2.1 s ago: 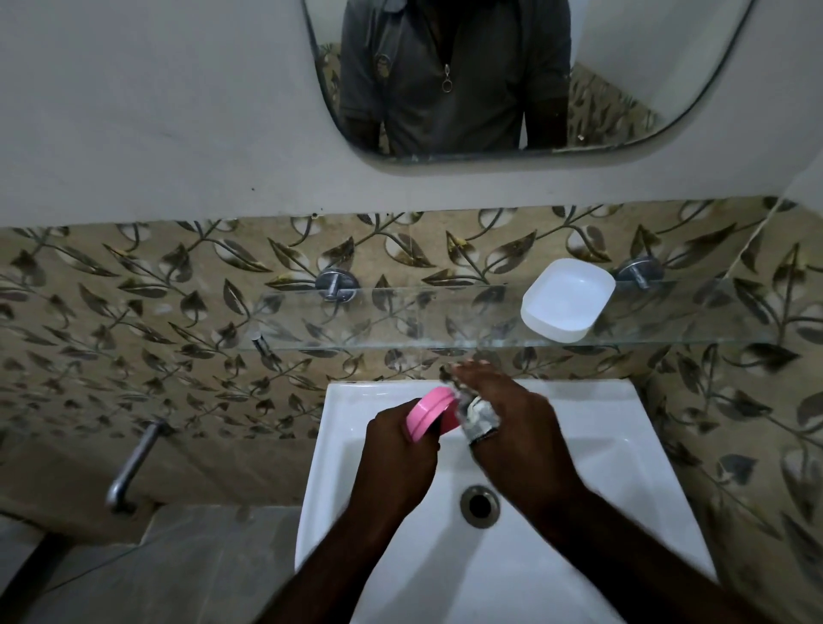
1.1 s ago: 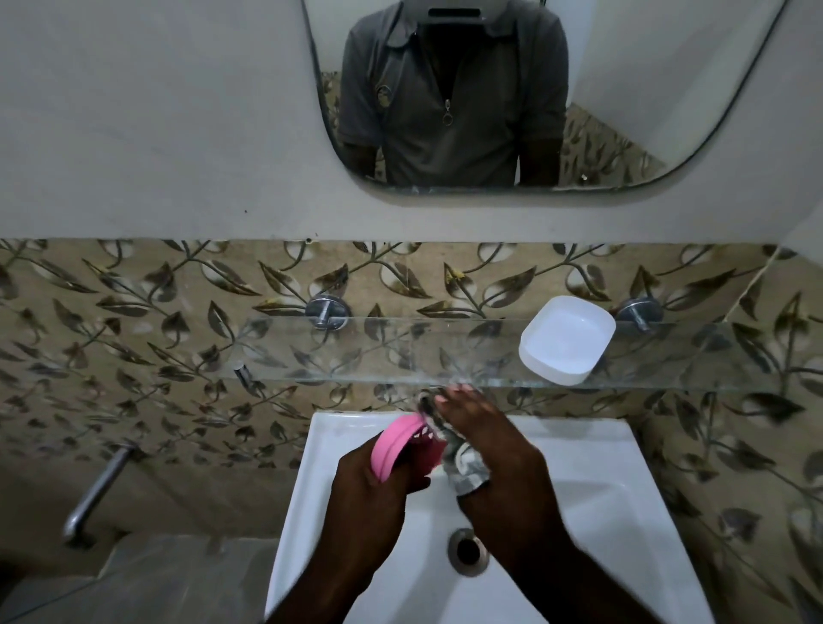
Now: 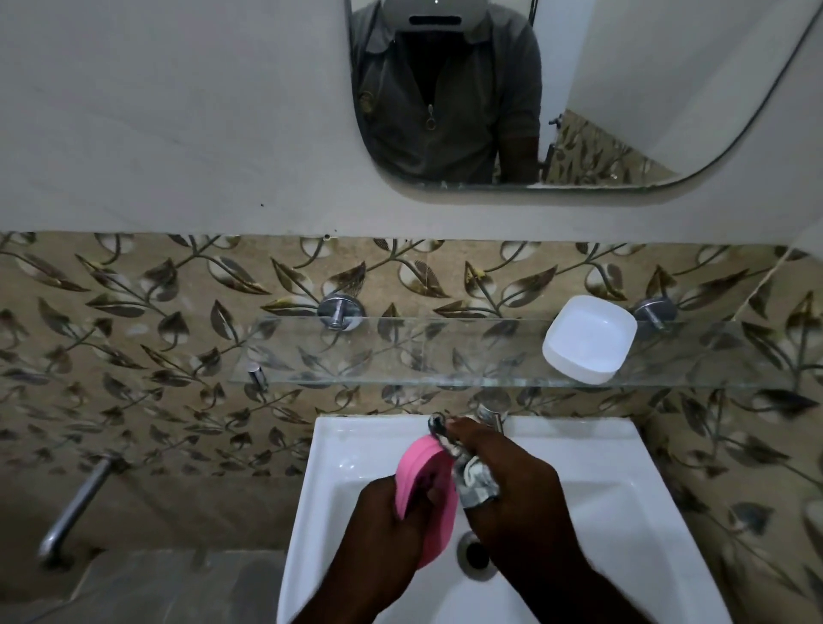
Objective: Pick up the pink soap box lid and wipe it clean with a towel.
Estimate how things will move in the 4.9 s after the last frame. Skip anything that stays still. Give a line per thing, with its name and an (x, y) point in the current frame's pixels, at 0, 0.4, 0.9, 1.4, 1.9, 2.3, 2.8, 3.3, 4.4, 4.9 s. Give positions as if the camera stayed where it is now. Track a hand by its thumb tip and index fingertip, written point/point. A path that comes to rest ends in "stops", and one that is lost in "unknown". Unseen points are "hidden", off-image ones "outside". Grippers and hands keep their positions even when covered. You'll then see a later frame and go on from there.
pink slotted soap box lid: (427, 498) (411, 492) (412, 497) (384, 498) (406, 486) (397, 470) (417, 497) (406, 474) (389, 460) (375, 532)
checkered towel: (469, 468) (439, 478) (457, 475) (410, 506) (467, 477) (476, 461) (453, 472) (502, 462) (482, 471) (416, 509)
left hand: (434, 489)/(435, 509) (426, 472)/(437, 490) (420, 488)/(427, 475) (401, 494)/(420, 502) (396, 481)/(412, 468) (382, 472)/(391, 452) (416, 479)/(426, 494) (398, 446)/(412, 452) (363, 423)/(367, 394) (382, 434)/(449, 472)
right hand: (454, 456)/(438, 421) (426, 456)/(414, 420) (439, 478)/(433, 437) (410, 505)/(396, 474) (455, 483)/(454, 439) (455, 465)/(457, 433) (444, 462)/(436, 434) (500, 449)/(509, 431) (482, 449)/(474, 435) (407, 480)/(415, 468)

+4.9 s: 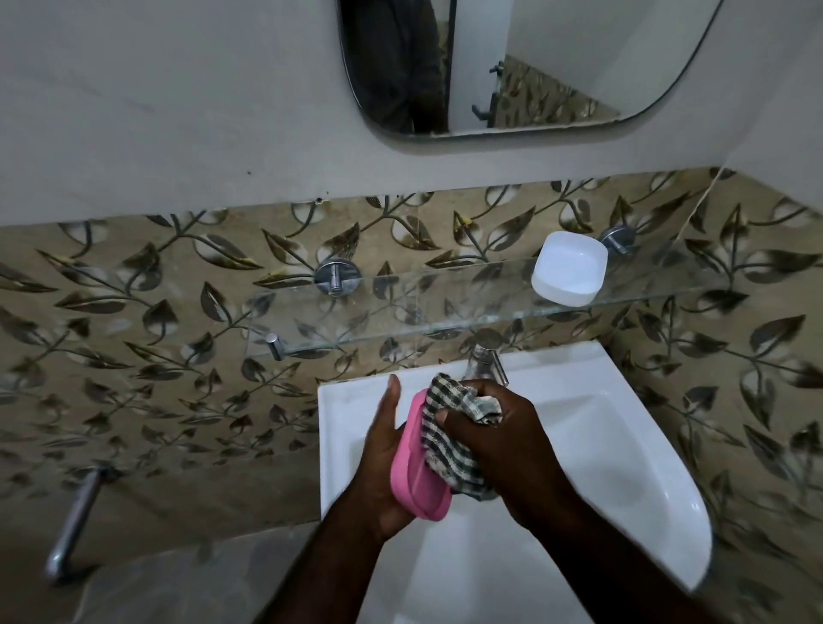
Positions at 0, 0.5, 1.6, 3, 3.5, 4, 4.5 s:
pink slotted soap box lid: (415, 463) (432, 444) (439, 452) (411, 400) (422, 444) (419, 441) (411, 416)
checkered towel: (453, 434) (479, 410) (466, 411) (427, 450) (440, 431) (429, 427) (427, 491)
left hand: (407, 379)/(469, 402) (402, 394)/(454, 407) (408, 392)/(448, 391) (398, 376)/(448, 389) (391, 385)/(449, 397) (400, 384)/(451, 394) (389, 379)/(440, 397)
right hand: (440, 412)/(445, 400) (464, 400)/(466, 395) (444, 404)/(471, 405) (412, 449)/(407, 446) (430, 439)/(425, 426) (421, 434)/(410, 409) (421, 496)/(386, 480)

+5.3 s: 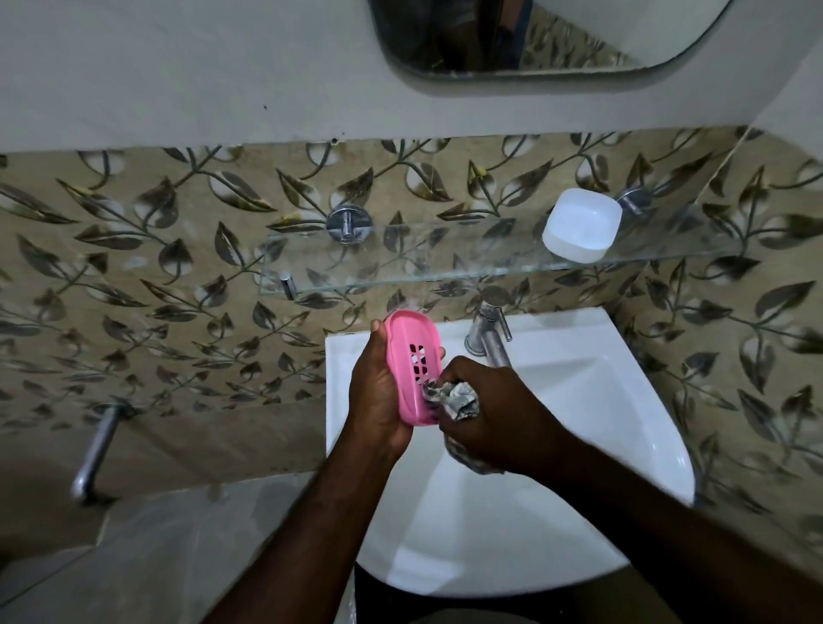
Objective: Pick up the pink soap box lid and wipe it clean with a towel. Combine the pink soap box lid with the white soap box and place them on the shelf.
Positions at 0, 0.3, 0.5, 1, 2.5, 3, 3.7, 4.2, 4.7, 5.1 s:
pink slotted soap box lid: (414, 365) (428, 330) (446, 389) (424, 369) (540, 368) (535, 358) (529, 334) (511, 336) (518, 360) (498, 332)
checkered towel: (457, 409) (447, 385) (460, 337) (474, 373) (621, 370) (577, 330) (588, 329) stops
white soap box: (581, 225) (581, 225) (581, 225) (581, 225) (581, 225) (581, 225) (579, 225) (644, 274) (552, 354) (539, 361)
left hand: (383, 324)/(420, 337) (415, 322)/(465, 342) (428, 327)/(464, 331) (426, 322)/(425, 319) (531, 352)/(534, 356) (527, 340)/(532, 345) (515, 310)/(528, 313) (493, 315)/(500, 317) (514, 336)/(529, 326) (521, 345)/(527, 326)
right hand: (441, 415)/(443, 399) (428, 351)/(429, 362) (454, 329)/(456, 317) (465, 348)/(466, 340) (610, 355)/(639, 361) (606, 310)/(613, 302) (579, 281)/(584, 242) (639, 285)/(644, 265) (572, 312)/(551, 315) (524, 335)/(516, 320)

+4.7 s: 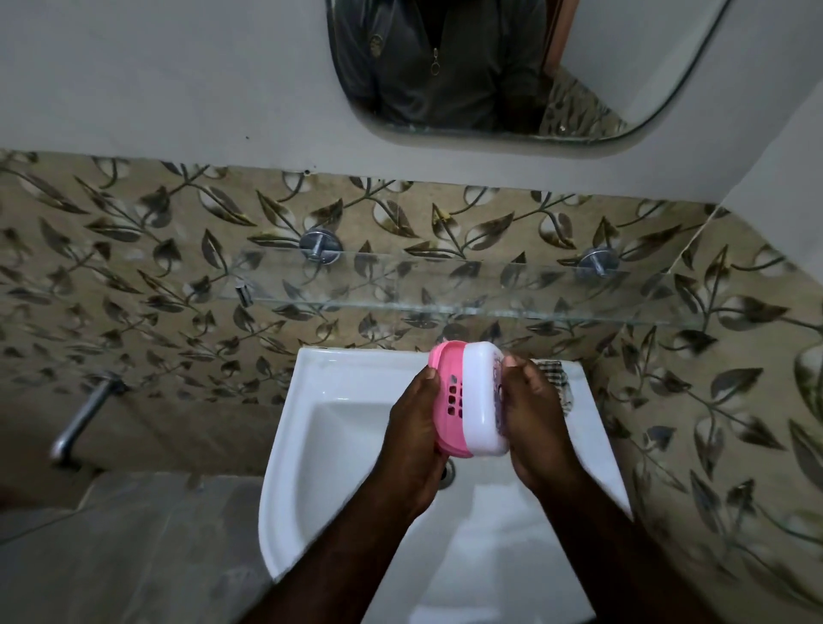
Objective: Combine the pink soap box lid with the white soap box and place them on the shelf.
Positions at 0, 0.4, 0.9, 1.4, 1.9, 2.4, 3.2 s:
pink slotted soap box lid: (449, 398) (433, 368) (406, 348) (386, 334) (366, 321) (346, 307) (346, 307)
white soap box: (484, 398) (460, 402) (435, 382) (357, 278) (343, 262) stops
left hand: (436, 373)/(461, 366) (442, 383)/(455, 366) (411, 359)/(429, 349) (325, 258)/(340, 270) (319, 261)/(323, 261) (431, 364)/(433, 381) (505, 387)/(506, 378)
right hand: (506, 359)/(488, 359) (441, 373)/(451, 359) (415, 359)/(443, 333) (326, 335)/(366, 251) (321, 303)/(360, 238) (451, 358)/(454, 365) (516, 405)/(531, 376)

